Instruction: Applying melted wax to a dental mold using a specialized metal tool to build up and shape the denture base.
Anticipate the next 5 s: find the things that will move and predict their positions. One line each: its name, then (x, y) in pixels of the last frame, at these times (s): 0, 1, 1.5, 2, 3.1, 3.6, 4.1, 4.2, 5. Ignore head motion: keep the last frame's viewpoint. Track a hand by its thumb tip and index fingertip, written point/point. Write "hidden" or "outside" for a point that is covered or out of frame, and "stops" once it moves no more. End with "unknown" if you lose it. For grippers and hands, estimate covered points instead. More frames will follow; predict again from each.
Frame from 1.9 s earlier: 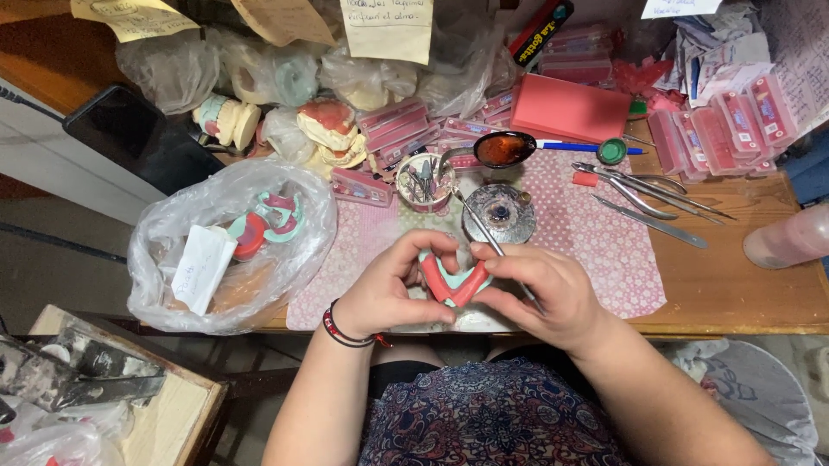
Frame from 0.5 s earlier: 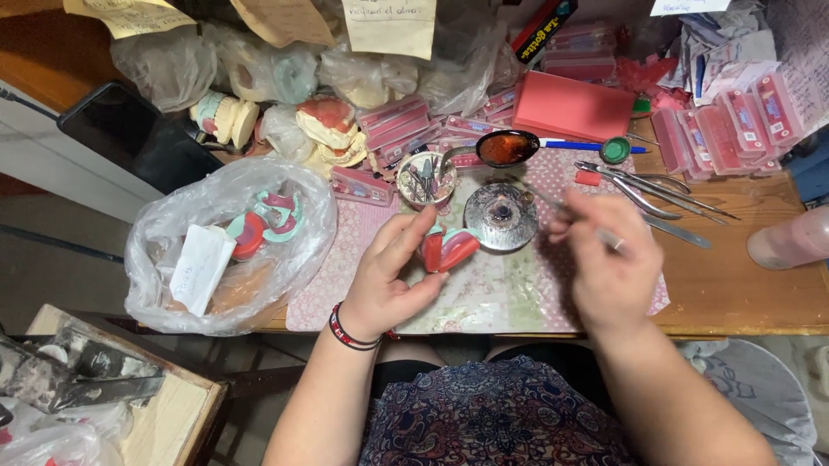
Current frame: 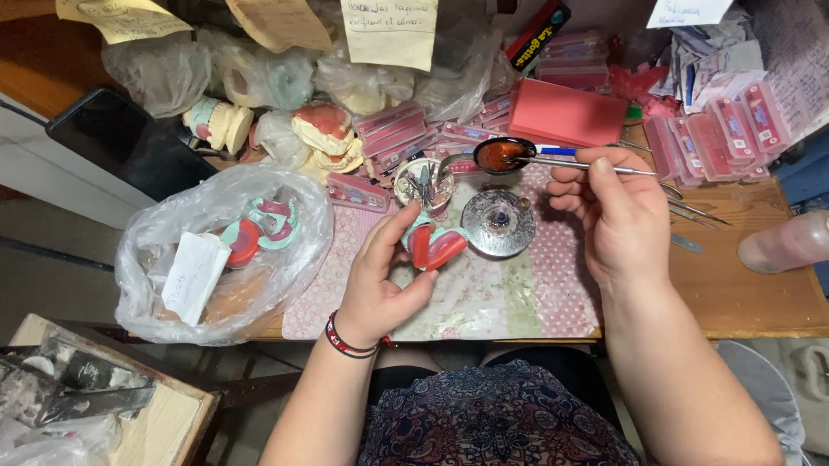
metal wax spatula: (586, 166) (558, 212) (583, 167) (532, 226) (531, 225) (564, 206) (584, 176) (570, 196) (559, 209)
left hand: (430, 271)/(412, 206) (427, 260)/(434, 216) (425, 261)/(432, 216) (428, 260)/(435, 213) stops
right hand: (600, 160)/(583, 157) (562, 210)/(551, 208) (595, 159)/(583, 159) (546, 222)/(532, 218) (546, 217)/(529, 217) (577, 203)/(557, 196) (599, 168)/(577, 165) (579, 186)/(556, 187) (570, 203)/(550, 200)

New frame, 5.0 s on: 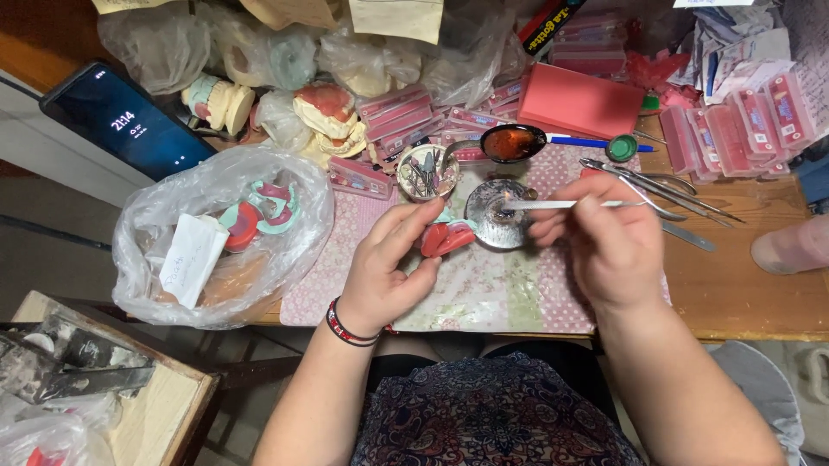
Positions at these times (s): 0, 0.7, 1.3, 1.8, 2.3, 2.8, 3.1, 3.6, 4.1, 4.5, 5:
metal wax spatula: (570, 205) (576, 191) (529, 227) (592, 168) (542, 219) (530, 228) (588, 194) (586, 194) (518, 251) (526, 249) (555, 230)
left hand: (434, 253)/(439, 201) (433, 254)/(435, 201) (431, 253)/(433, 200) (433, 255)/(433, 206) (433, 256)/(432, 201) (435, 257)/(433, 198) (435, 257)/(430, 199) (439, 262)/(426, 204) stops
right hand: (582, 199)/(560, 194) (590, 179)/(562, 178) (544, 223)/(526, 220) (605, 158)/(584, 155) (562, 208)/(543, 211) (546, 223)/(530, 221) (605, 185)/(575, 177) (602, 187)/(570, 180) (523, 255)/(507, 251) (531, 254)/(514, 248) (553, 231)/(528, 226)

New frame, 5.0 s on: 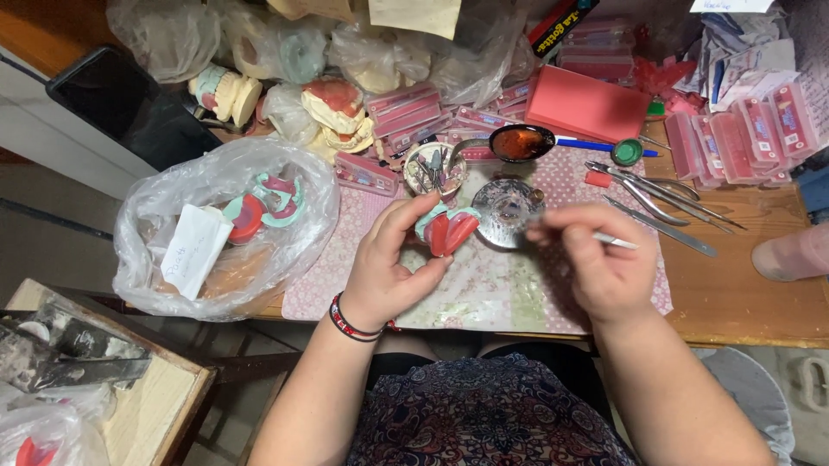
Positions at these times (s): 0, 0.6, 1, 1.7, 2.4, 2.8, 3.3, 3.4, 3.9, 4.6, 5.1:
metal wax spatula: (565, 228) (598, 192) (536, 236) (538, 244) (582, 211) (587, 217) (590, 217) (591, 217) (590, 218) (567, 233) (541, 247)
left hand: (446, 254)/(433, 198) (444, 255)/(431, 199) (445, 255)/(431, 196) (443, 254)/(428, 195) (443, 253)/(417, 191) (444, 256)/(406, 189) (447, 255)/(410, 189) (444, 256)/(407, 189) (444, 256)/(408, 191) (450, 258)/(423, 194) (451, 255)/(430, 196)
right hand: (563, 228)/(537, 223) (601, 188)/(582, 183) (539, 243)/(524, 234) (544, 254)/(527, 245) (585, 204)/(573, 207) (584, 205)/(575, 207) (589, 207)/(577, 207) (590, 208)/(577, 208) (588, 208)/(579, 210) (562, 228)/(544, 224) (540, 247)/(519, 245)

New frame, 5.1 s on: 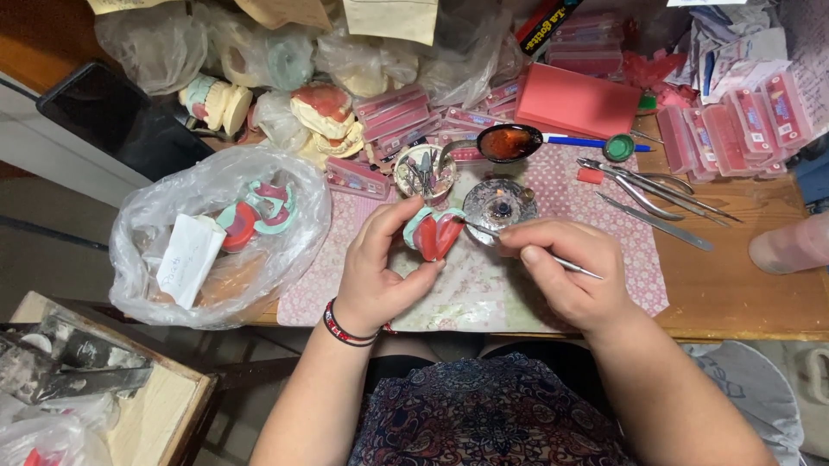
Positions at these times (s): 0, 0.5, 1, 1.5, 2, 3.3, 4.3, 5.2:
metal wax spatula: (527, 249) (529, 247) (523, 251) (515, 254) (528, 254) (514, 258) (517, 265) (517, 247)
right hand: (526, 249)/(506, 248) (527, 250)/(509, 248) (520, 251)/(501, 247) (512, 257)/(494, 253) (523, 255)/(506, 250) (509, 264)/(495, 257) (513, 269)/(500, 264) (513, 256)/(504, 245)

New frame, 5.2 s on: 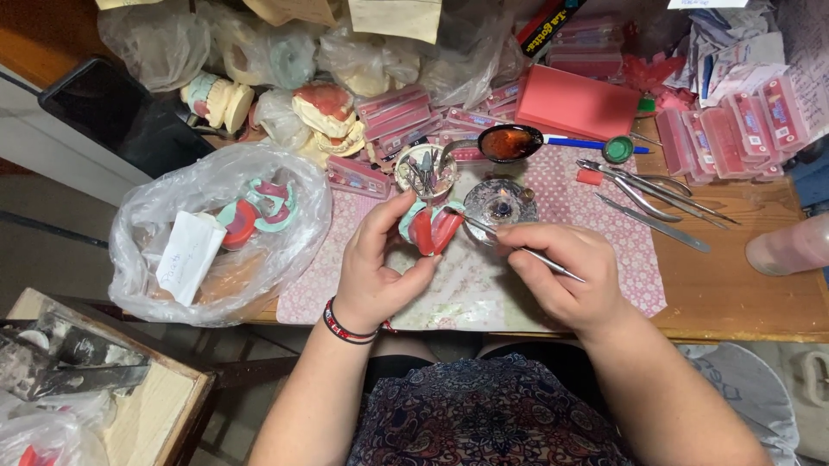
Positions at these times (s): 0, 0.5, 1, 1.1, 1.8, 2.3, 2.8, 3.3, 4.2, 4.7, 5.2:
metal wax spatula: (518, 246) (585, 203) (570, 213) (571, 213) (574, 214) (577, 215) (573, 234) (517, 266) (519, 260) (518, 255) (580, 174)
left hand: (434, 256)/(407, 198) (433, 256)/(404, 194) (429, 256)/(380, 182) (427, 255)/(379, 182) (429, 255)/(381, 182) (427, 256)/(382, 184) (433, 258)/(393, 190) (432, 258)/(400, 196) (429, 258)/(406, 201) (431, 258)/(411, 202) (429, 252)/(419, 196)
right hand: (514, 254)/(506, 243) (586, 193)/(569, 196) (574, 204)/(559, 209) (574, 204)/(559, 209) (578, 204)/(562, 208) (579, 205)/(564, 209) (571, 224)/(547, 225) (517, 267)/(492, 262) (519, 262)/(497, 257) (518, 256)/(499, 250) (580, 169)/(568, 161)

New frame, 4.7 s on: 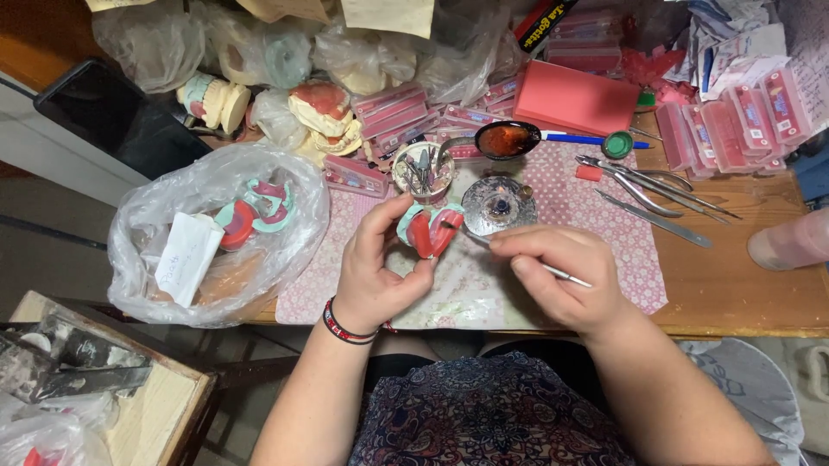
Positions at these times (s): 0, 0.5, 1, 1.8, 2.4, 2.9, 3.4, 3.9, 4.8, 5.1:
metal wax spatula: (516, 255) (578, 172) (521, 226) (519, 242) (520, 241) (514, 252) (519, 258) (512, 240) (584, 190) (580, 197)
left hand: (429, 258)/(408, 202) (427, 253)/(415, 197) (426, 254)/(417, 199) (425, 254)/(410, 195) (422, 252)/(401, 194) (425, 254)/(402, 198) (425, 255)/(395, 197) (427, 256)/(396, 198) (423, 253)/(386, 196) (422, 253)/(381, 192)
right hand: (516, 256)/(496, 250) (578, 167)/(566, 159) (531, 225)/(514, 219) (527, 239)/(507, 236) (529, 239)/(509, 235) (519, 257)/(501, 251) (523, 262)/(503, 258) (516, 250)/(501, 238) (588, 190)/(576, 181) (590, 209)/(573, 188)

